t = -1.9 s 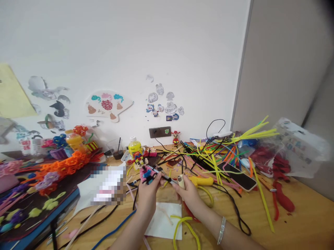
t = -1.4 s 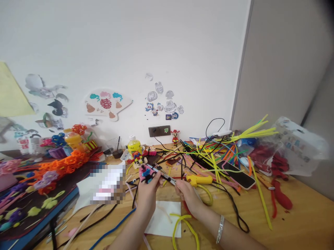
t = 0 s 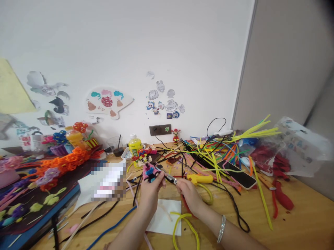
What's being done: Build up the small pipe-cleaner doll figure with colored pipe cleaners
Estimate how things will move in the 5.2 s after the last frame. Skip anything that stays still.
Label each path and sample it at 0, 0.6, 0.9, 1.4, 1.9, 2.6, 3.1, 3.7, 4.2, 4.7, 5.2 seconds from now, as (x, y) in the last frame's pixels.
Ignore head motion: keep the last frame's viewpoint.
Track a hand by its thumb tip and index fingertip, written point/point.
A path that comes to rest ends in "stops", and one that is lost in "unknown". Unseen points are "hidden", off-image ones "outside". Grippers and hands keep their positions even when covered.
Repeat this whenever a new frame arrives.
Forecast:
pink and blue pipe-cleaner doll: (149, 167) (152, 168) (152, 167) (152, 167) (153, 167) (149, 166) (148, 166) (145, 166) (145, 165) (144, 165) (140, 165)
pale lighter: (177, 183) (177, 184) (177, 186) (176, 187) (177, 190) (174, 193) (173, 192) (169, 198) (172, 199) stops
left hand: (165, 171)/(161, 176) (168, 173)/(164, 179) (168, 174)/(164, 180) (169, 173)/(163, 182) (169, 174)/(164, 182) (164, 171)/(161, 179) (165, 171)/(161, 181) (162, 170)/(159, 178) (161, 170)/(158, 176) (161, 169)/(156, 176) (157, 167)/(151, 173)
right hand: (178, 182)/(181, 190) (178, 182)/(181, 191) (178, 183)/(180, 193) (178, 184)/(180, 195) (177, 185)/(178, 197) (174, 188)/(178, 200) (174, 188)/(178, 201) (169, 196)/(176, 201) (183, 173)/(182, 173) (244, 165)/(249, 165) (201, 177)/(196, 170)

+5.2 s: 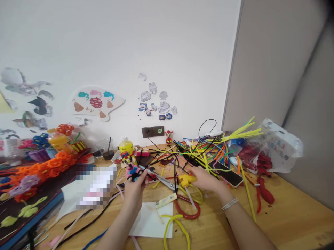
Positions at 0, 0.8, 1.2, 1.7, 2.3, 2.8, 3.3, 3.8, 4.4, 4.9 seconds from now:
pink and blue pipe-cleaner doll: (131, 169) (130, 169) (130, 168) (157, 176) (159, 176) (153, 173) (153, 173) (120, 167) (135, 167) (136, 167)
red-handled scissors: (173, 187) (173, 187) (174, 182) (175, 174) (191, 165) (191, 165) (191, 165) (180, 175) (168, 187) (169, 188)
left hand: (148, 170)/(142, 176) (147, 170)/(141, 177) (146, 169)/(143, 171) (169, 184)/(165, 183) (172, 187)/(169, 186) (166, 180)/(162, 182) (164, 180)/(162, 180) (136, 166)/(134, 167) (149, 170)/(147, 176) (149, 170)/(147, 177)
right hand: (193, 178)/(188, 171) (184, 197)/(178, 186) unknown

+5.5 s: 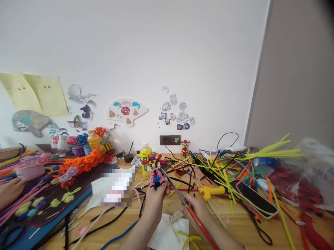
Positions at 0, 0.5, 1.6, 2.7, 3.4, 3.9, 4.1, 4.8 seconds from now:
pink and blue pipe-cleaner doll: (156, 173) (157, 173) (175, 184) (173, 183) (173, 185) (172, 184) (172, 184) (160, 177)
yellow hot glue gun: (209, 190) (209, 190) (209, 190) (209, 190) (209, 190) (209, 190) (209, 190) (205, 185)
left hand: (168, 178)/(166, 184) (170, 179)/(169, 180) (187, 195)/(182, 197) unknown
right hand: (178, 207)/(182, 209) (190, 207)/(185, 195) (187, 196)/(183, 197) (182, 202)/(180, 205) (185, 201)/(182, 204) (190, 194)/(186, 197) (189, 195)/(185, 198) (207, 188)/(203, 182)

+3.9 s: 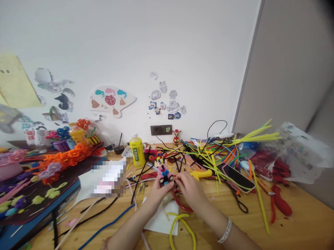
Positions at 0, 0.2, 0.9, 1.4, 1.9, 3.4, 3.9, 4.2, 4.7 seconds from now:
pink and blue pipe-cleaner doll: (162, 172) (162, 172) (150, 166) (147, 165) (151, 166) (152, 165) (147, 163) (150, 164) (163, 171)
yellow hot glue gun: (199, 174) (199, 174) (194, 170) (191, 175) (188, 175) (187, 175) (188, 175) (196, 168) (199, 177)
left hand: (174, 180)/(170, 176) (175, 182)/(169, 177) (163, 172)/(160, 170) (160, 170)/(158, 168) (163, 172)/(161, 170) (163, 172)/(161, 168) (160, 170)/(159, 166) (163, 172)/(161, 168) (174, 183)/(172, 178)
right hand: (179, 179)/(176, 182) (178, 180)/(175, 183) (196, 173)/(192, 168) (185, 179)/(184, 176) (182, 180)/(180, 177) (182, 179)/(182, 177) (185, 178)/(190, 177) (201, 171)/(200, 168) (176, 182)/(175, 184)

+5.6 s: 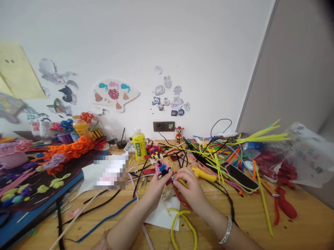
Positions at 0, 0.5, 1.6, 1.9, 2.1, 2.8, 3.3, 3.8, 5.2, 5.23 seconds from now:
left hand: (172, 171)/(171, 170) (173, 172)/(172, 171) (174, 173)/(173, 172) (174, 174)/(174, 172) (172, 172)/(171, 170) (169, 171)/(169, 168) (168, 170)/(170, 169) (172, 176)/(170, 171) (174, 174)/(167, 178) (174, 174)/(168, 178)
right hand: (175, 181)/(175, 183) (175, 181)/(174, 183) (175, 181)/(175, 182) (175, 181)/(175, 182) (180, 177)/(177, 179) (180, 181)/(175, 177) (196, 161)/(197, 164) (168, 191)/(168, 178) (178, 177)/(171, 177) (177, 177)/(170, 178)

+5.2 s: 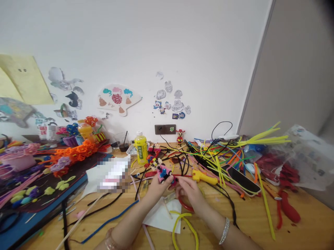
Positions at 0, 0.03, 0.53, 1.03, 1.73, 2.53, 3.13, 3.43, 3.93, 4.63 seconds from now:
right hand: (179, 179)/(172, 180) (179, 179)/(172, 180) (177, 181)/(172, 179) (178, 180)/(173, 184) (177, 177)/(174, 185) (176, 184)/(174, 182) (180, 182)/(178, 187) (199, 164)/(198, 173) (177, 183)/(177, 185) (184, 180)/(183, 184)

